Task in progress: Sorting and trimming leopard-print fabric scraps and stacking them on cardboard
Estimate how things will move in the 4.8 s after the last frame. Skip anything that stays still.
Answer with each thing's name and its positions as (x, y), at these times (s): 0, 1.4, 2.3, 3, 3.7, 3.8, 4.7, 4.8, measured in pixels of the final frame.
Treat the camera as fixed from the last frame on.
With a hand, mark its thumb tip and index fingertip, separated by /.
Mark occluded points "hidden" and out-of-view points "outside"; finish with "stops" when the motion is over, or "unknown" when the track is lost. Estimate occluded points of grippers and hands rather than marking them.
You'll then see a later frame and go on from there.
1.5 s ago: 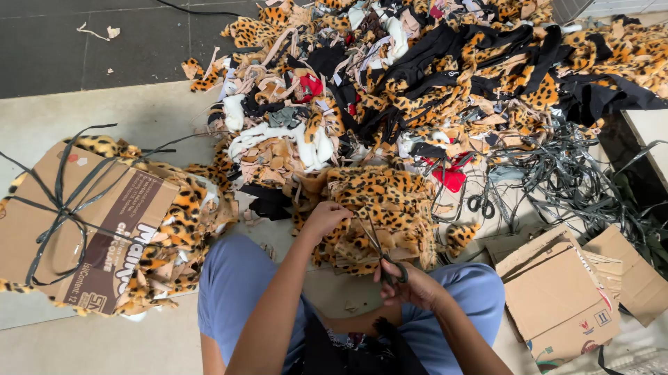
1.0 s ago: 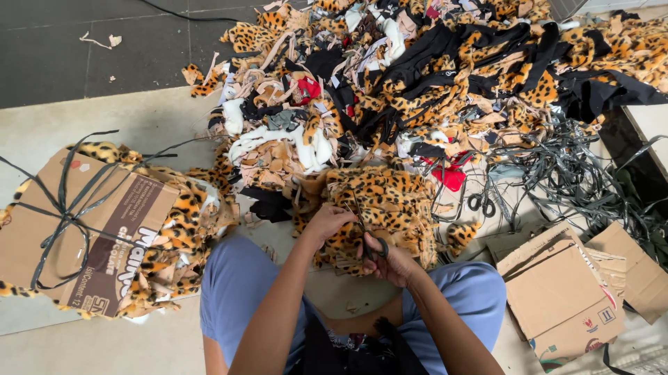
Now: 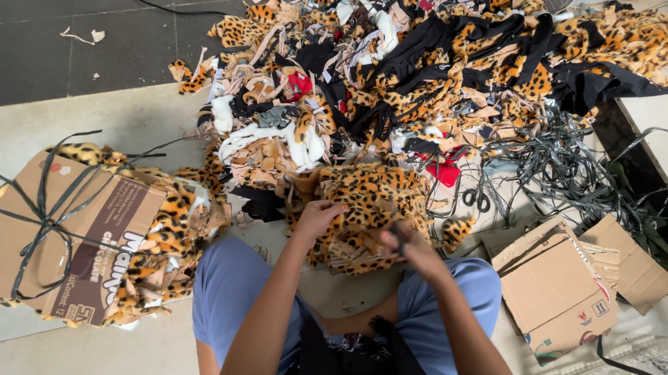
dark green-handled scissors: (398, 235) (440, 216) stops
leopard-print fabric scrap: (353, 210) (374, 189) (345, 184) (373, 212) (363, 216) (362, 213) (362, 205) (371, 203)
left hand: (347, 207)/(347, 213) (369, 186)/(360, 175) (328, 187)/(328, 182) (367, 215)/(360, 220) (338, 218)/(332, 220) (337, 214)/(333, 213) (322, 213)/(318, 210) (335, 206)/(338, 205)
right hand: (377, 234)/(381, 234) (386, 195)/(386, 193) (361, 176)/(358, 173) (383, 231)/(385, 213) (392, 217)/(390, 214) (388, 212)/(386, 201) (402, 201)/(400, 192) (410, 204)/(410, 197)

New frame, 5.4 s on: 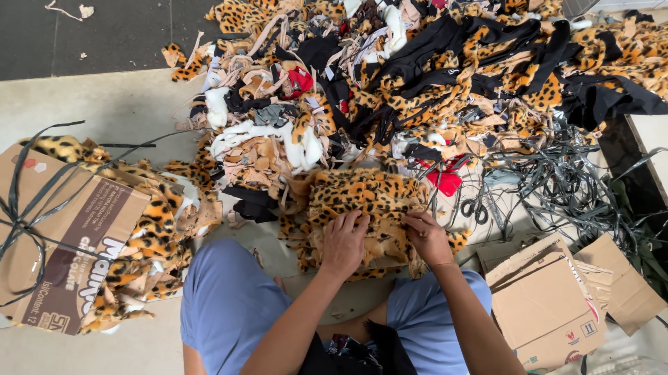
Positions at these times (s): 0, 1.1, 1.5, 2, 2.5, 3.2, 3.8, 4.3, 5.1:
long tan-backed fabric strip: hidden hidden (279, 180) (276, 175) (298, 178) (329, 194) (373, 233) (374, 237) (341, 237)
left hand: (362, 232)/(368, 219) (332, 206)/(329, 196) (256, 182)/(251, 172) (261, 170)/(263, 167) (278, 192)/(274, 177) (286, 201)/(292, 196) (329, 231)/(331, 235) (329, 235)/(333, 238) (315, 237)/(316, 232)
right hand: (409, 224)/(402, 218) (361, 220)/(363, 199) (296, 194)/(290, 188) (288, 171)/(282, 159) (308, 169)/(307, 170) (387, 183)/(386, 173) (426, 217)/(427, 210) (421, 230)/(430, 214) (355, 241)/(355, 218)

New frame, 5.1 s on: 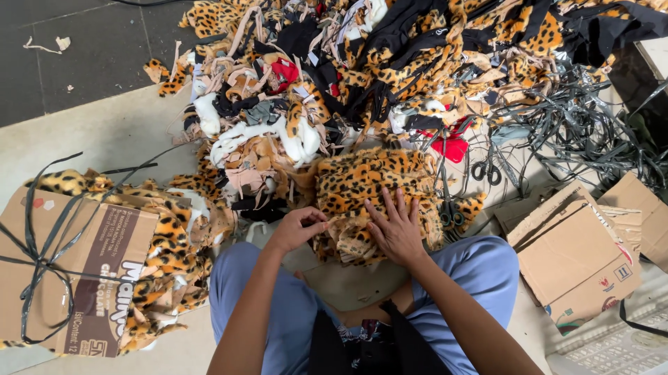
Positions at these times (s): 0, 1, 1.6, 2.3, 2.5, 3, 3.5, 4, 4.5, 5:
dark green-handled scissors: (448, 203) (448, 203) (458, 198) (373, 260) (354, 254) (338, 241) (437, 202) (459, 200) stops
long tan-backed fabric strip: (353, 222) (355, 231) (371, 230) (365, 227) (363, 229) (365, 222) (368, 224) (368, 224) hidden hidden
short tan-backed fabric scrap: hidden hidden hidden hidden hidden hidden (287, 181) (286, 175) (346, 244) (408, 238)
left hand: (327, 226)/(327, 221) (330, 225)/(331, 224) (332, 232)/(329, 228) (328, 231)/(331, 228) (329, 230)/(330, 228) (325, 226)/(328, 226) (294, 185)/(294, 185) (286, 166)/(286, 171) (353, 221)/(353, 222) (397, 233)/(396, 233)
right hand: (367, 224)/(363, 201) (382, 214)/(383, 195) (444, 212)/(461, 208) (377, 267)/(376, 274) (355, 256)/(357, 267) (339, 248)/(337, 255) (428, 211)/(447, 205) (455, 214)/(464, 215) (338, 217)/(331, 205) (415, 232)/(414, 226)

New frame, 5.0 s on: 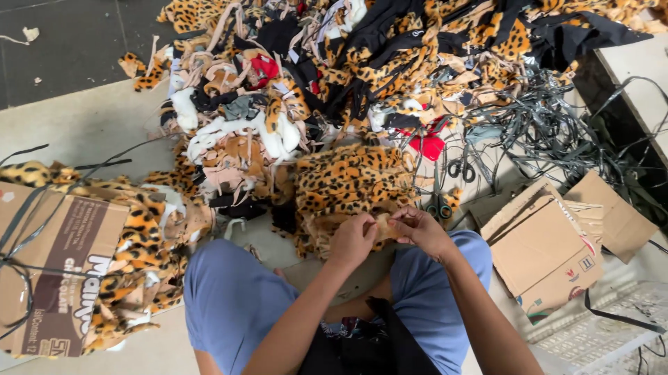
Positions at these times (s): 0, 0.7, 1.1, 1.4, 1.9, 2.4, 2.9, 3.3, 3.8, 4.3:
short tan-backed fabric scrap: (383, 226) (388, 198) (373, 204) (373, 204) hidden hidden hidden hidden hidden hidden
clump of tan and pink fabric scraps: (232, 169) (232, 169) (232, 169) (232, 169) (232, 169) (233, 157) (217, 157) (201, 169) (234, 181) (241, 163)
left hand: (375, 226)/(375, 226) (374, 213)/(373, 211) (366, 220)/(366, 220) (348, 216)/(346, 218) (337, 217)/(339, 225) (249, 152)/(252, 161) (201, 155)/(194, 148) (169, 146)/(156, 132) (226, 179)/(229, 176) (280, 120)/(266, 122)
right hand: (393, 225)/(393, 221) (377, 199)/(375, 174) (366, 197)/(364, 175) (364, 197)/(363, 176) (344, 196)/(341, 175) (344, 199)/(343, 174) (344, 198)/(343, 174) (342, 196)/(341, 175) (343, 195)/(340, 177) (295, 147)/(290, 140)

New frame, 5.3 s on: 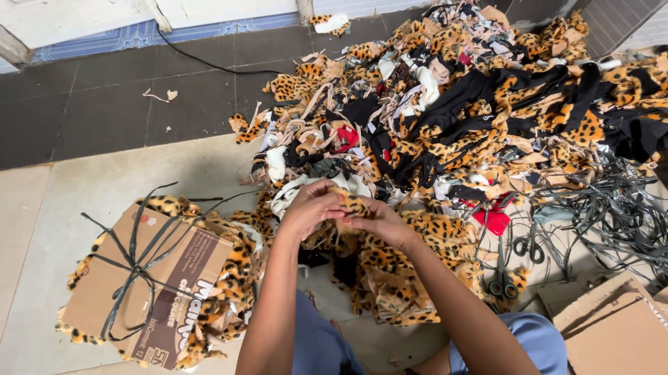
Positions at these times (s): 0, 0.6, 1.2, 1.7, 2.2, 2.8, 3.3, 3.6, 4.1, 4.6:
narrow leopard-print fabric strip: (350, 205) (403, 268) (412, 286) (409, 283) (408, 270) hidden hidden hidden hidden hidden
small leopard-print fabric piece: hidden hidden hidden hidden hidden hidden (368, 156) (369, 164) (377, 186) (438, 259)
left hand: (343, 200)/(344, 193) (378, 270)/(377, 266) (382, 295)/(378, 292) (380, 299)/(374, 294) (406, 288)/(410, 278) (390, 211)/(396, 207) (356, 161)/(358, 148) (374, 161)/(369, 160) (378, 173)/(370, 184) (432, 270)/(423, 262)
right hand: (346, 225)/(342, 208) (428, 267)/(429, 267) (443, 285)/(443, 279) (444, 288)/(443, 281) (411, 266)/(409, 245) (406, 233)/(405, 219) (380, 177)/(376, 158) (371, 172)/(369, 163) (373, 187)/(374, 184) (450, 265)/(449, 258)

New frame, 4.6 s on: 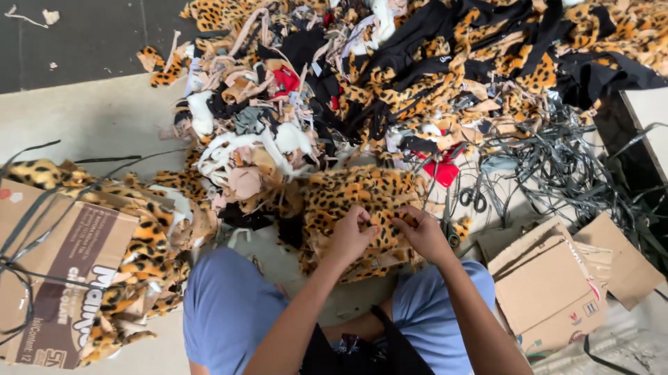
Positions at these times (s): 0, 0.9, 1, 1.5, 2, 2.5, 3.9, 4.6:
square cardboard sheet with small logos: (549, 296) (549, 296) (549, 296) (549, 296) (549, 296) (547, 301) (367, 222) (364, 224)
small leopard-print fabric piece: (384, 219) (365, 232) (365, 232) hidden hidden hidden hidden hidden
left hand: (377, 230)/(369, 222) (360, 244)/(359, 240) (361, 250)/(358, 246) (365, 250)/(364, 242) (431, 262)/(427, 258) (494, 296)/(494, 287) (328, 268)/(324, 255) (329, 267)/(322, 259)
right hand: (395, 223)/(395, 216) (368, 239)/(366, 216) (364, 243)/(362, 220) (369, 245)/(371, 222) (491, 269)/(485, 258) (538, 345)/(539, 355) (410, 243)/(419, 230) (407, 244)/(415, 225)

